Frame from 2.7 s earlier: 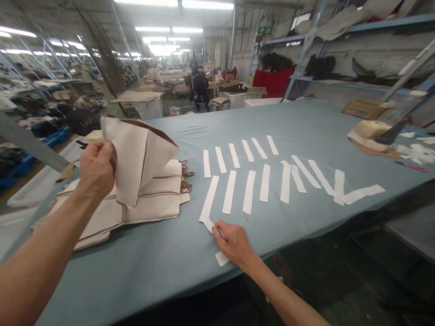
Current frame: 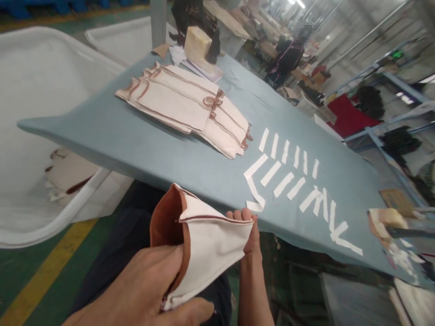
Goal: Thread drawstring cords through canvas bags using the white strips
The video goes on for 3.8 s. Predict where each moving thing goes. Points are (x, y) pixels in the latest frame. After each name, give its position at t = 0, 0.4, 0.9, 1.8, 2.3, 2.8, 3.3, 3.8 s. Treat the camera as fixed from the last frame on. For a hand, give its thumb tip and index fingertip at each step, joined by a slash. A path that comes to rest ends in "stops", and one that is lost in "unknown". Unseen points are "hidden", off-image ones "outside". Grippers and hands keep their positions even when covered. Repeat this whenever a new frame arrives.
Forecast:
cream canvas bag with brown lining: (200, 243) (182, 266) (184, 237) (197, 231) (204, 232) (180, 227) (165, 239) (187, 235)
left hand: (190, 285)/(204, 270) (185, 311)/outside (179, 206)/(189, 244) (193, 235)/(190, 248) (209, 234)/(197, 247) (186, 232)/(174, 250) (172, 226)/(165, 244) (194, 225)/(179, 246)
right hand: (254, 212)/(244, 225) (230, 239)/(229, 231) (204, 245)/(200, 251) (197, 244)/(207, 235) (206, 230)/(210, 235) (181, 236)/(183, 236) (170, 243)/(178, 250) (192, 229)/(199, 242)

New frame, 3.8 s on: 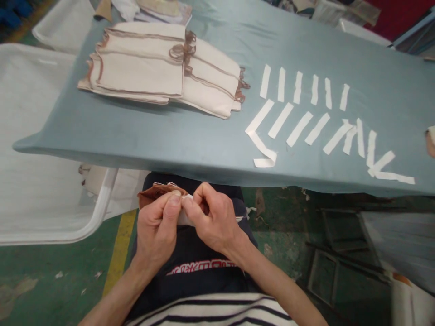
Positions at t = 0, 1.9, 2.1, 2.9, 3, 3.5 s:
white strip: (264, 150) (256, 152) (250, 154) (264, 183) (284, 199) (280, 167)
cream canvas bag with brown lining: (184, 206) hidden (202, 197) (212, 188) (212, 187) (223, 203)
right hand: (188, 200)/(199, 210) (257, 157)/(254, 159) (252, 164)/(251, 167) (265, 180)/(262, 180) (277, 174)/(270, 174) (265, 131)/(266, 119)

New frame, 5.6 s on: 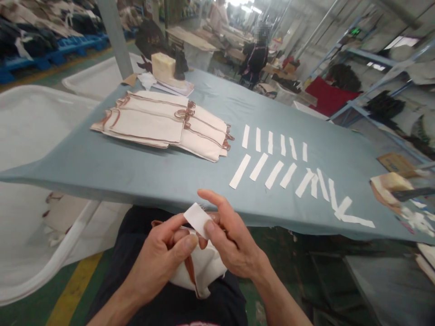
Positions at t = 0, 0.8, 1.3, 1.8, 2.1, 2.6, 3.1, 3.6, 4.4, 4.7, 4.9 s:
white strip: (200, 220) (193, 224) (189, 230) (194, 215) (175, 237) (189, 231) (191, 225) (186, 223) (187, 223) (194, 224) (196, 226)
cream canvas bag with brown lining: (196, 264) (191, 257) (183, 267) (174, 266) (155, 271) (171, 262) (183, 231) (179, 235) (175, 234) (178, 232) (179, 232)
left hand: (200, 232)/(202, 236) (196, 222)/(192, 236) (187, 225)/(179, 249) (141, 221)/(161, 248) (131, 251)/(136, 279) (158, 264)/(163, 268) (179, 230)/(184, 233) (181, 231)/(182, 235) (175, 232)/(173, 236) (178, 225)/(175, 238) (178, 225)/(179, 238)
right hand: (200, 223)/(190, 194) (202, 222)/(201, 205) (188, 231)/(178, 223) (191, 218)/(189, 222) (172, 234)/(172, 247) (186, 231)/(187, 238) (188, 223)/(188, 231) (183, 215)/(186, 224) (178, 212)/(180, 217) (177, 214)/(180, 219) (179, 214)/(183, 221)

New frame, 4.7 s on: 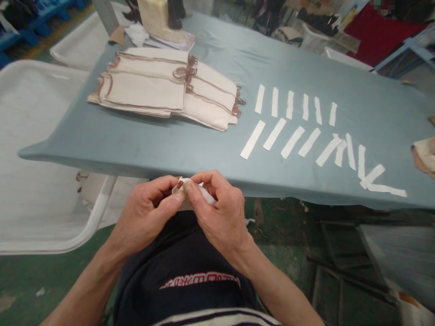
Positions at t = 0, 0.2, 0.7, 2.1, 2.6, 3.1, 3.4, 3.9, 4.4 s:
white strip: (203, 192) (204, 193) (196, 214) (192, 261) (181, 263) (193, 262) (198, 267) (179, 265) (183, 267)
cream canvas bag with brown lining: (186, 199) (187, 199) (179, 204) (179, 237) (184, 234) (194, 233) (192, 231) (189, 233) (188, 230)
left hand: (185, 192)/(184, 205) (184, 192)/(188, 205) (175, 201)/(181, 216) (162, 214)/(172, 224) (168, 216)/(186, 222) unknown
right hand: (183, 182)/(187, 187) (185, 182)/(190, 189) (170, 191)/(190, 200) (177, 219)/(199, 216) (175, 225)/(192, 216) (197, 220)/(199, 219) (204, 225)/(205, 228) (189, 222)/(195, 227) (196, 214)/(203, 223)

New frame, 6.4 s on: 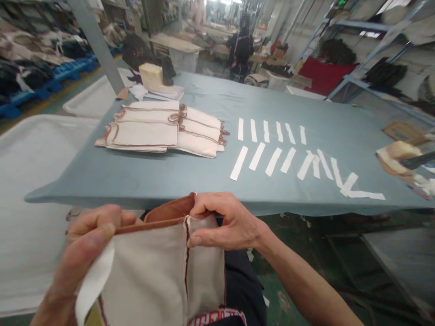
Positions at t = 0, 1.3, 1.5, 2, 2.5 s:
cream canvas bag with brown lining: (163, 270) (173, 266) (170, 266) stops
right hand: (180, 256)/(199, 228) (180, 234)/(194, 225) (184, 223)/(189, 223) (178, 221)/(184, 226) (176, 226)/(184, 228)

